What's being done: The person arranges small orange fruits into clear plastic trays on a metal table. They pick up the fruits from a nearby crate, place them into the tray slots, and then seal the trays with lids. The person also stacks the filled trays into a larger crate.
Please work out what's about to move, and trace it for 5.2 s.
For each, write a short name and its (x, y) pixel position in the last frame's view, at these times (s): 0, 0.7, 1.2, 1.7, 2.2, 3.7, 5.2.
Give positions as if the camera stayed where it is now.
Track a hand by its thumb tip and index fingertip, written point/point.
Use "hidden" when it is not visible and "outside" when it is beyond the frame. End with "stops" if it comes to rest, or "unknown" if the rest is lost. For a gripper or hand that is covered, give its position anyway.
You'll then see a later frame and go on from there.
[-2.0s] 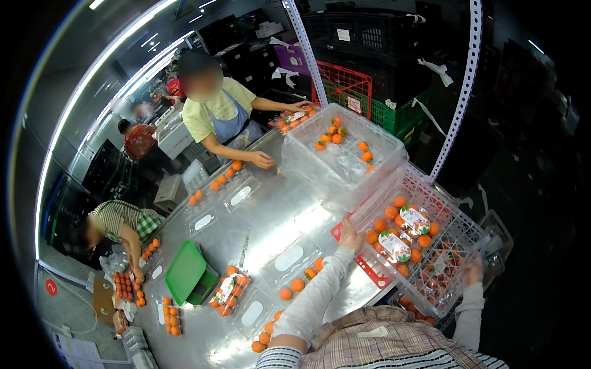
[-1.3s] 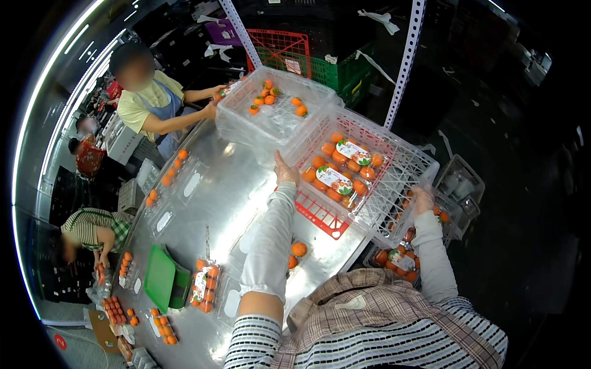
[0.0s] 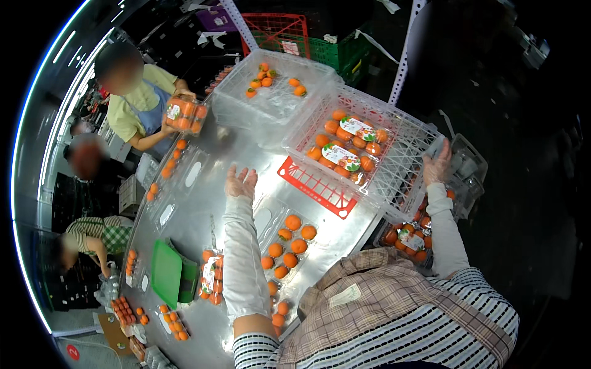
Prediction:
sealed labelled fruit pack: (186, 114) (222, 144) (242, 141) (379, 137) (399, 156) (400, 168) (400, 168)
open clear clamshell tray: (275, 309) (275, 309) (275, 309) (275, 309) (275, 309) (275, 309) (267, 300)
left hand: (233, 164)/(235, 168) (199, 162)/(214, 158) (246, 151)/(230, 149) (378, 151)/(363, 131) (390, 166)/(383, 153) (259, 231)/(251, 226) (259, 328)/(253, 324)
right hand: (428, 153)/(446, 140) (233, 138)/(250, 126) (252, 146)/(255, 124) (386, 154)/(395, 141) (399, 175)/(411, 169) (404, 219)/(402, 213) (307, 248)/(303, 236)

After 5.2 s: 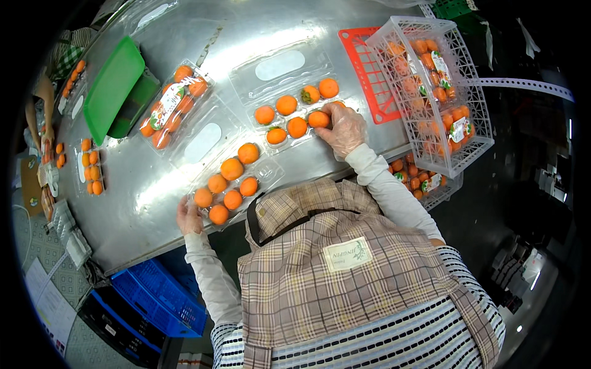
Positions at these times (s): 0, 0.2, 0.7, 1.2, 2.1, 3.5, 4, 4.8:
open clear clamshell tray: (218, 168) (213, 175) (205, 173) stops
small orange persimmon: (286, 104) (286, 104) (286, 104) (286, 104) (286, 104) (285, 107) (292, 101) (305, 117)
small orange persimmon: (276, 136) (276, 136) (276, 136) (276, 137) (270, 148) (275, 141) stops
left hand: (194, 202)/(188, 195) (188, 206)/(182, 200) (237, 157)/(225, 143) (278, 146)/(271, 128) (276, 153)/(265, 138) (270, 123)/(263, 107) (268, 114)/(262, 105) (240, 121)/(249, 101)
right hand: (321, 128)/(325, 113) (319, 129)/(322, 114) (322, 126)/(322, 110) (303, 139)/(299, 116) (300, 140)/(305, 119) (297, 119)/(294, 103) (296, 102)/(296, 98) (304, 131)/(300, 104)

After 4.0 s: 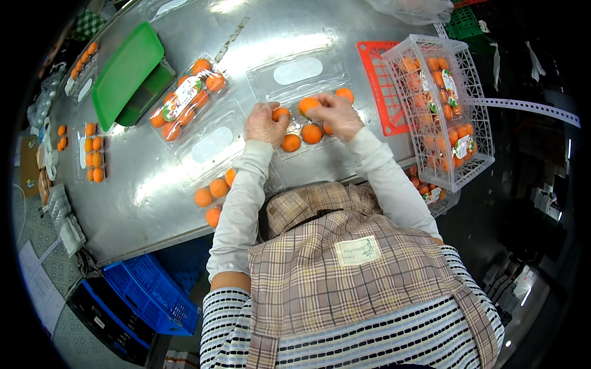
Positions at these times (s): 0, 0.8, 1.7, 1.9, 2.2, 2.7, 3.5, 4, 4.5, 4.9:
small orange persimmon: (309, 106) (324, 123) (315, 130) (319, 129) (321, 126) (297, 142) (294, 151) (284, 149) (290, 155) (274, 178)
small orange persimmon: (280, 114) (275, 114) (278, 131) (274, 139) (270, 147) (274, 168) (284, 175) (276, 175) (233, 214) (216, 231)
left hand: (283, 117)/(278, 107) (260, 121)/(269, 102) (282, 145)/(273, 113) (271, 147)/(269, 118) (262, 150)/(268, 128) (305, 162)/(284, 128) (288, 156)/(286, 140) (275, 147)/(290, 131) (216, 178)/(219, 165) (206, 218)/(204, 212)
right hand: (314, 108)/(312, 103) (322, 136)/(319, 110) (321, 139)/(312, 118) (342, 119)/(306, 127) (343, 115)/(302, 130) (306, 128)/(294, 141) (292, 175)/(282, 139) (288, 175)/(281, 140) (295, 166)/(282, 149) (280, 188)/(269, 169)

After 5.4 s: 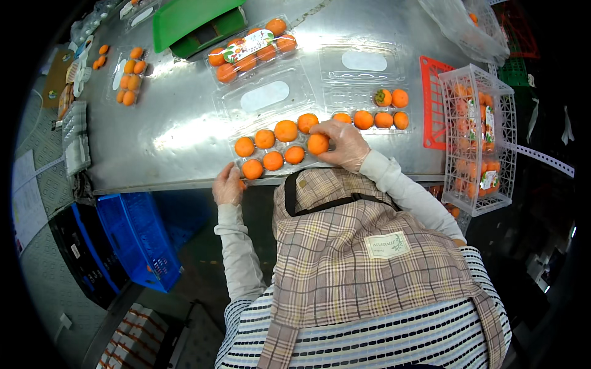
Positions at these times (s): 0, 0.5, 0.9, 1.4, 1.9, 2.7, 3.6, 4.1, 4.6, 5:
small orange persimmon: (318, 143) (326, 145) (318, 149) (330, 141) (334, 148) (345, 161) hidden hidden hidden (376, 124)
small orange persimmon: (241, 185) (275, 172) (238, 170) (284, 151) (310, 144) stops
left hand: (235, 168)/(234, 163) (272, 150)/(279, 145) (228, 153)/(235, 147) (270, 144)/(285, 135) (309, 172)/(305, 126) (322, 152)/(317, 131) (278, 151)/(277, 143) (303, 143)/(302, 133) (310, 134)/(310, 124) (331, 120)/(326, 105)
right hand: (322, 153)/(315, 133) (329, 162)/(321, 131) (326, 155)/(312, 140) (331, 155)/(323, 131) (311, 159)/(314, 127) (333, 141)/(325, 146) (320, 148)/(318, 141) (312, 150)/(310, 142) (314, 151)/(314, 144) (372, 108)/(365, 110)

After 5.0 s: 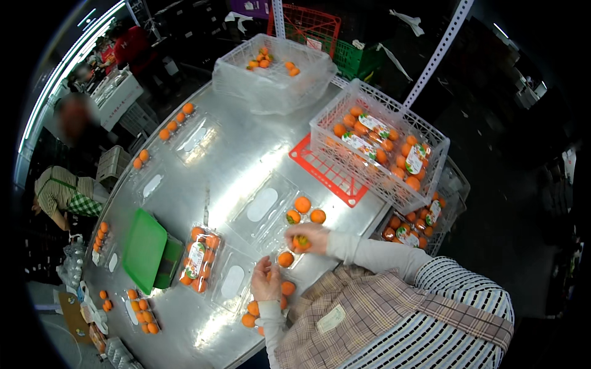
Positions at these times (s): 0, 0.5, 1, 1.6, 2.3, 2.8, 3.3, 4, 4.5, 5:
small orange persimmon: (301, 242) hidden hidden (318, 246) (319, 256) hidden hidden hidden hidden (345, 226)
small orange persimmon: (302, 205) (302, 205) (306, 206) (293, 240) (291, 254) (317, 212) (308, 208) stops
left hand: (277, 265)/(268, 257) (291, 262)/(281, 248) (298, 259)/(286, 247) (309, 249)/(283, 230) (309, 259)/(287, 244) (278, 259)/(266, 250) (299, 229)/(290, 219) (301, 226)/(295, 220) (305, 232)/(301, 227) (316, 238)/(306, 227)
right hand: (289, 237)/(287, 240) (310, 203)/(306, 190) (315, 209)/(305, 197) (301, 226)/(296, 238) (300, 250)/(290, 244) (317, 220)/(317, 207) (311, 207)/(310, 195) (330, 223)/(328, 210) (327, 226)/(330, 214) (331, 218)/(328, 217)

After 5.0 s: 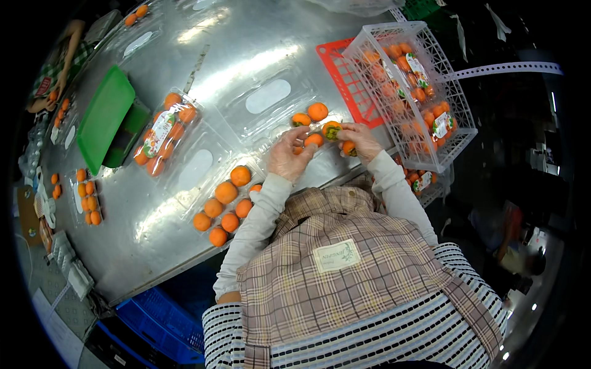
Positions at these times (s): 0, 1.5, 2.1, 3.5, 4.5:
small orange persimmon: (348, 148) (341, 163) (346, 152) (286, 132) (280, 135)
small orange persimmon: (331, 131) (323, 158) (331, 148) (330, 130) (330, 130)
left hand: (315, 147)/(307, 131) (304, 147)/(308, 137) (290, 153)/(289, 142) (291, 136)/(283, 123) (282, 175)/(275, 161)
right hand: (338, 133)/(332, 131) (322, 177)/(314, 147) (327, 162)/(328, 134) (306, 158)/(305, 138) (302, 165)/(299, 149)

